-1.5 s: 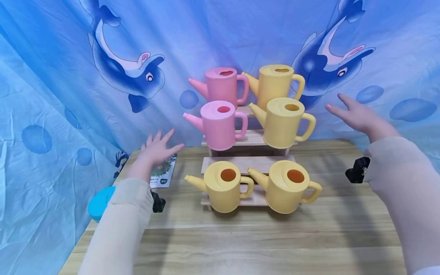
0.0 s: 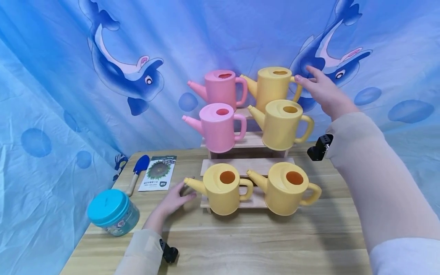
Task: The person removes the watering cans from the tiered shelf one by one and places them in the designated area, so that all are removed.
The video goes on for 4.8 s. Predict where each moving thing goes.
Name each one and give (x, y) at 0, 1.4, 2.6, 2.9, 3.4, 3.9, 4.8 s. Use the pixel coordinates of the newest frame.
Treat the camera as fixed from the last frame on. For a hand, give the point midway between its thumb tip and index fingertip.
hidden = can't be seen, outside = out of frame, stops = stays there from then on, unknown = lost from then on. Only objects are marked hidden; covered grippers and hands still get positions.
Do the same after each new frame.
yellow watering can: (274, 86) (272, 87) (315, 93) (325, 105) (322, 132) (316, 144) (311, 149)
left hand: (190, 187) (200, 195) (200, 195) (200, 195) (201, 195) (202, 198) (203, 199)
right hand: (302, 68) (285, 67) (336, 75) (345, 88) (340, 118) (331, 132) (323, 139)

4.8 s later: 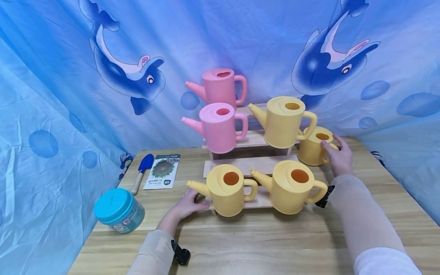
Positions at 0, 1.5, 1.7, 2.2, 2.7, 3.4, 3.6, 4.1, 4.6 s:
dark pink watering can: (219, 86) (219, 86) (219, 86) (219, 86) (219, 86) (218, 86) (219, 86) (234, 88) (260, 77)
right hand: (329, 137) (295, 64) (277, 64) (245, 67) (233, 70) (224, 70) (223, 71) (237, 64) (260, 51)

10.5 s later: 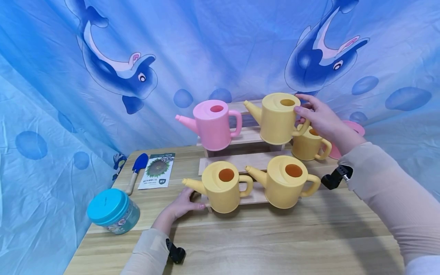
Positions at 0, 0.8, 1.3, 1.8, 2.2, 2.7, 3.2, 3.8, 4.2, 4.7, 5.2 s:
yellow watering can: (279, 118) (298, 120) (314, 122) (326, 135) (323, 148) (320, 157) (318, 161) (319, 163) (322, 161) stops
right hand: (293, 100) (315, 102) (337, 105) (351, 119) (342, 135) (339, 146) (334, 153) (335, 154) (336, 137) (315, 114) (279, 105)

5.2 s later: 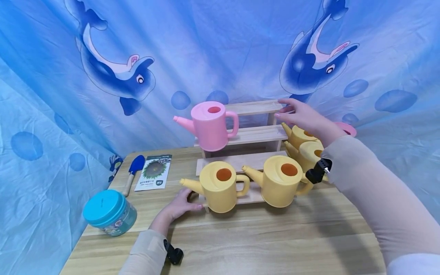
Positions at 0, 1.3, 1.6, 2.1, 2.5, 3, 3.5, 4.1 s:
light pink watering can: (210, 126) (210, 126) (209, 126) (219, 127) (231, 126) (248, 124) (270, 122) (303, 120)
right hand: (274, 107) (217, 109) (213, 110) (221, 111) (234, 111) (254, 108) (277, 104) (315, 102)

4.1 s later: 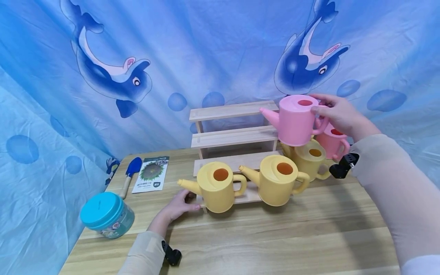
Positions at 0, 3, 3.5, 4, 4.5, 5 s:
light pink watering can: (297, 120) (351, 159) stops
right hand: (308, 102) (366, 148) (344, 125) (302, 131) (284, 154) (279, 168)

